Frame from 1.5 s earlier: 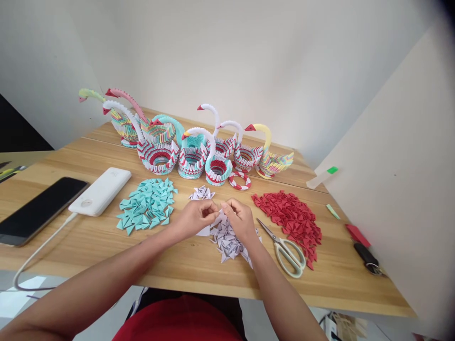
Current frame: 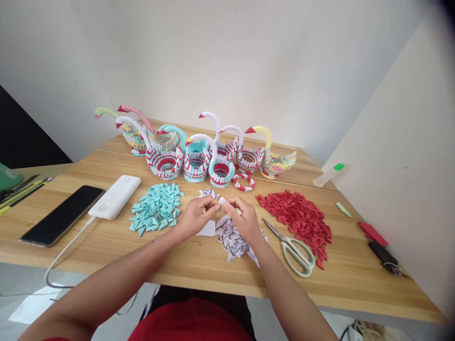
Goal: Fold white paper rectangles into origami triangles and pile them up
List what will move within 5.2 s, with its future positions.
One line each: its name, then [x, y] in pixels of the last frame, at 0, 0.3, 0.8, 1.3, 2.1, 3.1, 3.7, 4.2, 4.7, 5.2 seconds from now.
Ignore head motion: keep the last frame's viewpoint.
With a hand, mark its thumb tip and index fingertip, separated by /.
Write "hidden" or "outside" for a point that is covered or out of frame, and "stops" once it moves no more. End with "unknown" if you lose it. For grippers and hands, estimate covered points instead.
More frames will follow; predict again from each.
small folded white paper: [222, 202] [222, 204] [226, 206] [221, 202] [221, 199] [223, 206] [224, 207] [223, 207] [225, 212] [222, 203]

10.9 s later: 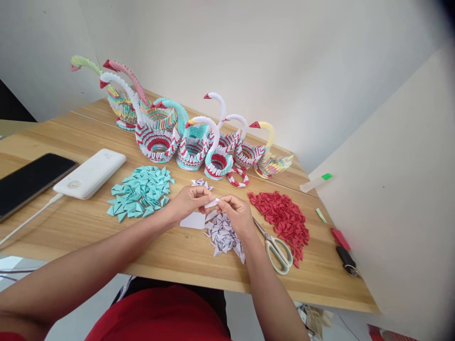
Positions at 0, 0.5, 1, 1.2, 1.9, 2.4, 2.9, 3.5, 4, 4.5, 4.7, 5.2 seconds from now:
small folded white paper: [213, 203] [212, 200] [212, 204] [211, 204] [214, 200] [214, 199] [216, 197] [216, 200] [216, 202] [223, 198] [220, 200] [219, 202]
right hand: [219, 202]/[216, 205] [224, 198]/[221, 196] [221, 203]/[215, 204] [221, 204]/[215, 204] [221, 200]/[219, 202] [218, 202]/[216, 195] [221, 199]/[217, 195] [221, 199]/[218, 202] [219, 200]/[217, 204] [228, 195]/[227, 202] [225, 197]/[224, 204] [222, 199]/[223, 206]

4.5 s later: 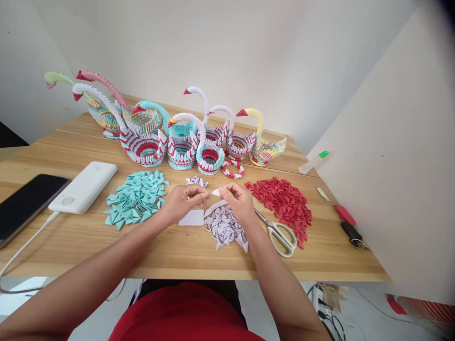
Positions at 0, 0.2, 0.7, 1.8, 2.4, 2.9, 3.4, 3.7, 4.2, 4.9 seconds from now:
left hand: [208, 195]/[206, 203] [210, 200]/[210, 204] [212, 200]/[210, 204] [210, 200]/[207, 204] [212, 198]/[207, 205] [210, 196]/[206, 203] [210, 196]/[206, 203] [209, 196]/[206, 201] [213, 200]/[207, 206] [214, 203]/[207, 210]
right hand: [221, 188]/[221, 195] [217, 191]/[219, 197] [215, 193]/[217, 200] [214, 193]/[216, 202] [214, 194]/[215, 203] [213, 195]/[213, 199] [215, 192]/[216, 199] [217, 190]/[215, 199] [213, 194]/[214, 201] [214, 194]/[216, 205]

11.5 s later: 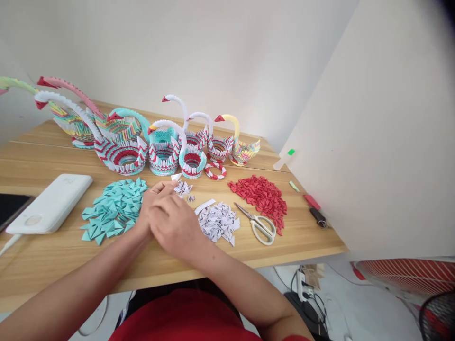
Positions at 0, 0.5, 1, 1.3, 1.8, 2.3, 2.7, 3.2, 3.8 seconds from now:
small folded white paper: [176, 177] [174, 177] [182, 181] [193, 191] stops
left hand: [176, 184]/[172, 196] [176, 185]/[172, 195] [182, 186]/[179, 194] [193, 193]/[189, 201] [195, 196]/[193, 202] [198, 200]/[193, 210] [193, 194]/[190, 202] [194, 195]/[193, 203] [197, 197]/[195, 200]
right hand: [148, 222]/[149, 222] [147, 221]/[146, 219] [202, 202]/[195, 189] [199, 196]/[197, 188] [197, 194]/[195, 197] [198, 196]/[198, 201] [199, 192]/[196, 193] [198, 194]/[196, 196] [198, 195]/[195, 197]

